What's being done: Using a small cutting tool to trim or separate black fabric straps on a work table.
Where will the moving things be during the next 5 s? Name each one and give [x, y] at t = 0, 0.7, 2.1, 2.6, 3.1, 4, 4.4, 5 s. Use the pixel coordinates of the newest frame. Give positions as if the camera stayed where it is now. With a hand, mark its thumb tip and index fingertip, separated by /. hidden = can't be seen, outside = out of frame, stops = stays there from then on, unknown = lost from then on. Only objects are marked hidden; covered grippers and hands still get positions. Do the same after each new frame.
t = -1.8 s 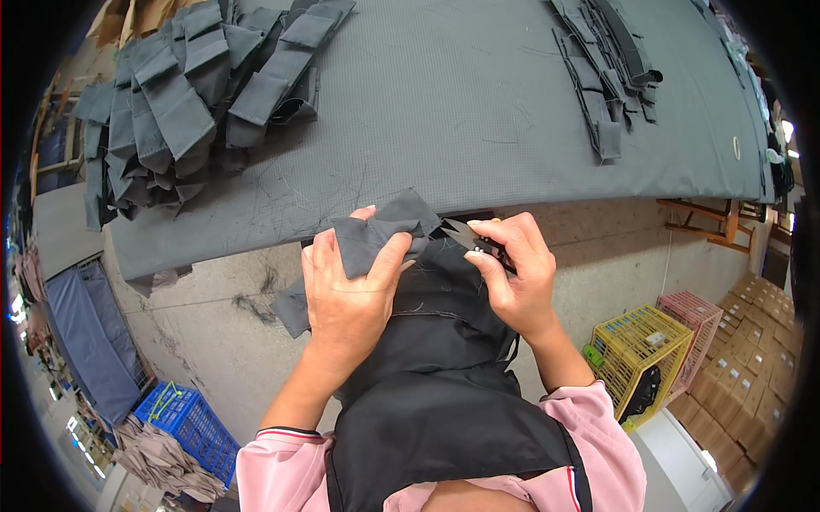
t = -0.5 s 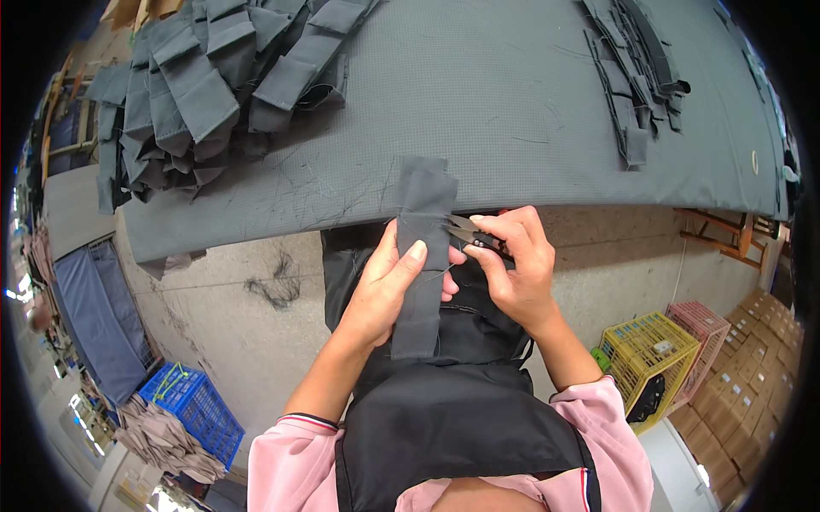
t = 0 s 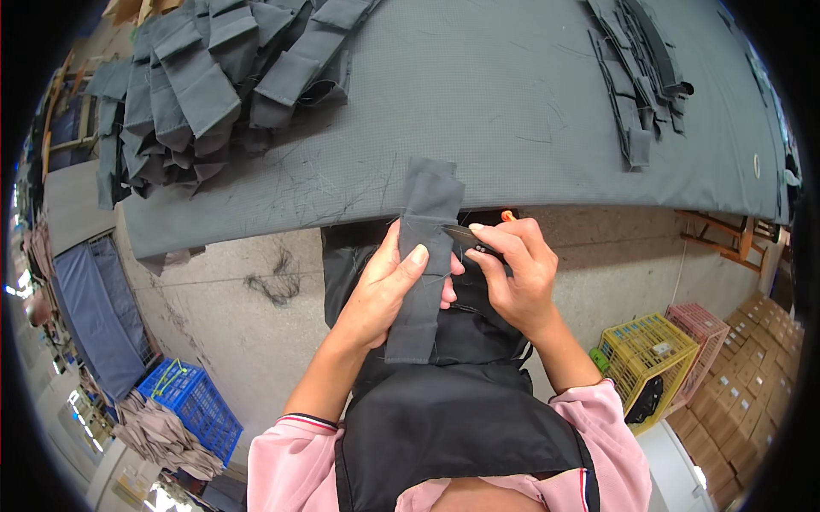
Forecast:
dark gray fabric strap with sewn loops: [424, 256] [428, 256] [423, 239] [408, 228] [405, 229] [420, 259] [425, 274] [424, 282]
black thread snips with orange cord: [479, 246] [461, 239] [465, 234] [455, 253] [457, 249] [443, 261] [450, 269] [463, 266]
left hand: [428, 242]/[438, 225] [438, 257]/[437, 217] [427, 244]/[425, 225] [410, 233]/[402, 206] [408, 236]/[404, 212] [423, 270]/[430, 245] [433, 286]/[439, 263] [432, 292]/[438, 270]
right hand: [472, 248]/[479, 226] [462, 244]/[463, 221] [437, 225]/[425, 214] [451, 262]/[458, 238] [455, 256]/[459, 236] [451, 271]/[448, 247] [458, 281]/[447, 253] [463, 276]/[460, 255]

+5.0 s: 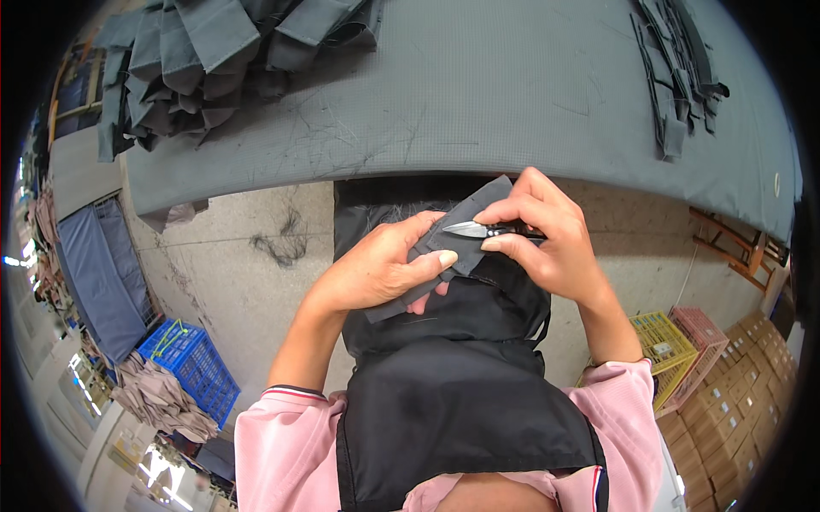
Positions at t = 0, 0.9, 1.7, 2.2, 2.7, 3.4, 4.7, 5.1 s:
dark gray fabric strap with sewn loops: [446, 246] [436, 210] [435, 216] [450, 215] [462, 213] [466, 210] [398, 141] [398, 140]
black thread snips with orange cord: [491, 232] [515, 219] [500, 222] [494, 215] [486, 208] [483, 209] [489, 254] [481, 254]
left hand: [455, 257]/[461, 235] [436, 242]/[448, 205] [428, 253]/[450, 242] [447, 256]/[457, 202] [452, 254]/[456, 193] [456, 262]/[461, 195] [386, 115]/[400, 116] [386, 107]/[399, 110]
right hand: [490, 243]/[488, 220] [503, 224]/[520, 197] [501, 232]/[511, 207] [488, 223]/[504, 196] [490, 221]/[493, 194] [501, 222]/[486, 199] [484, 265]/[486, 239] [481, 264]/[480, 242]

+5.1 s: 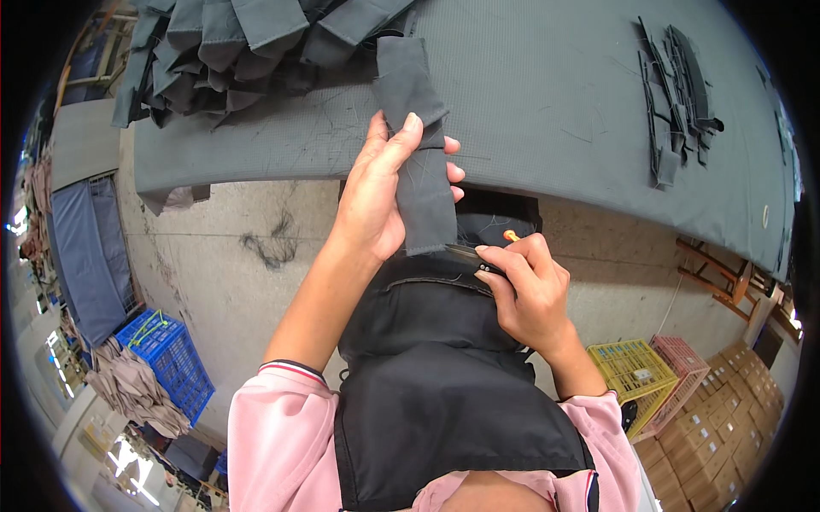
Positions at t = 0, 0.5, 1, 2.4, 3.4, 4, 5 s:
dark gray fabric strap with sewn loops: [419, 147] [413, 148] [411, 152] [436, 159] [445, 165] [429, 158] [429, 164]
black thread snips with orange cord: [484, 262] [470, 263] [479, 270] [448, 266] [482, 283] [435, 302] [483, 247]
left hand: [413, 115]/[422, 120] [406, 114]/[414, 121] [400, 116]/[417, 128] [439, 130]/[426, 126] [457, 132]/[442, 127] [432, 112]/[427, 111] [428, 122]/[426, 116]
right hand: [482, 272]/[486, 251] [468, 272]/[472, 248] [474, 276]/[480, 255] [458, 277]/[452, 251] [486, 285]/[483, 259] [454, 287]/[433, 271] [479, 256]/[484, 227]

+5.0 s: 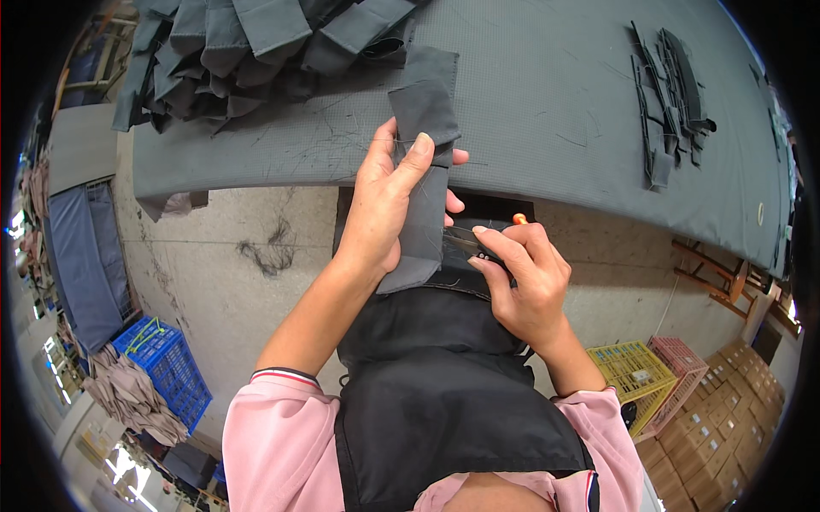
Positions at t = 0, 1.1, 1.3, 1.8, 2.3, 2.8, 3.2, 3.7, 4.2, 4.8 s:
dark gray fabric strap with sewn loops: [429, 170] [435, 180] [435, 182] [430, 180] [434, 182] [453, 200] [436, 189] [425, 181] [429, 184] [454, 211]
black thread snips with orange cord: [482, 251] [467, 257] [461, 252] [467, 257] [486, 251] [476, 251] [484, 253] [456, 254] [457, 260] [528, 162]
left hand: [428, 129]/[426, 123] [435, 144]/[435, 137] [437, 148]/[433, 137] [431, 146]/[428, 136] [437, 150]/[424, 135] [456, 170]/[444, 148] [439, 157]/[439, 147] [418, 152]/[425, 145] [405, 150]/[431, 152] [453, 247]/[428, 193]
right hand: [478, 260]/[483, 231] [468, 266]/[475, 245] [461, 263]/[468, 245] [467, 267]/[474, 249] [477, 260]/[490, 243] [487, 260]/[481, 243] [483, 260]/[490, 238] [458, 260]/[464, 241] [455, 266]/[464, 249] [498, 165]/[494, 166]

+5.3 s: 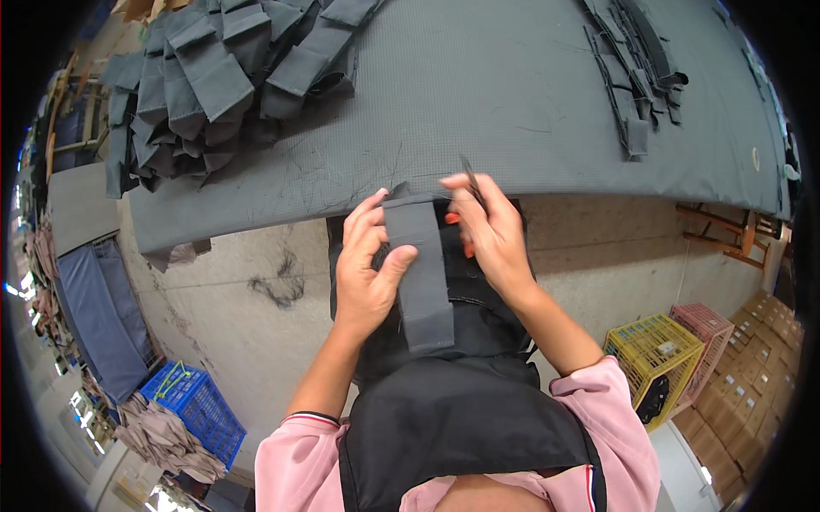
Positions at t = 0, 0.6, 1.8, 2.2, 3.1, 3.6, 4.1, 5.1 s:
dark gray fabric strap with sewn loops: [419, 266] [420, 270] [423, 272] [434, 276] [410, 258] [398, 243] [405, 198] [396, 200]
black thread snips with orange cord: [475, 189] [479, 251] [484, 264] [460, 262] [492, 242] [441, 343] [462, 215] [457, 207]
left hand: [425, 258]/[397, 248] [440, 303]/[392, 254] [440, 307]/[413, 244] [452, 322]/[411, 258] [424, 269]/[393, 230] [366, 152]/[391, 181] [412, 236]/[399, 198] [407, 207]/[403, 198]
right hand: [450, 202]/[450, 192] [477, 258]/[479, 236] [487, 271]/[491, 251] [466, 273]/[467, 251] [480, 267]/[488, 235] [424, 311]/[418, 290] [430, 218]/[443, 217] [453, 216]/[458, 187]

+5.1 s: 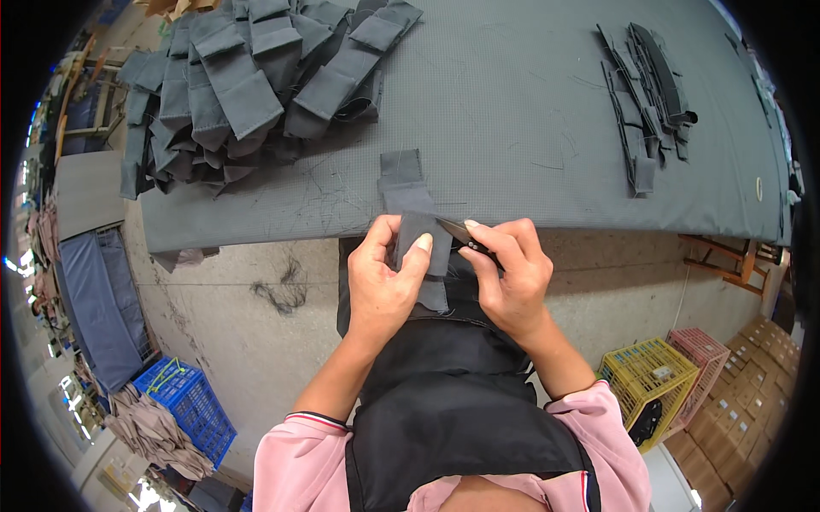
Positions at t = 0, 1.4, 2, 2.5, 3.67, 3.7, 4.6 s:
black thread snips with orange cord: [471, 241] [498, 237] [452, 233] [486, 248] [466, 264] stops
left hand: [425, 238]/[422, 229] [405, 232]/[404, 224] [398, 229]/[397, 223] [409, 233]/[403, 246] [402, 212]/[414, 206] [401, 211]/[413, 205] [404, 211]/[419, 211]
right hand: [467, 248]/[475, 223] [483, 246]/[491, 224] [437, 245]/[444, 219] [459, 262]/[471, 224] [456, 275]/[459, 252] stops

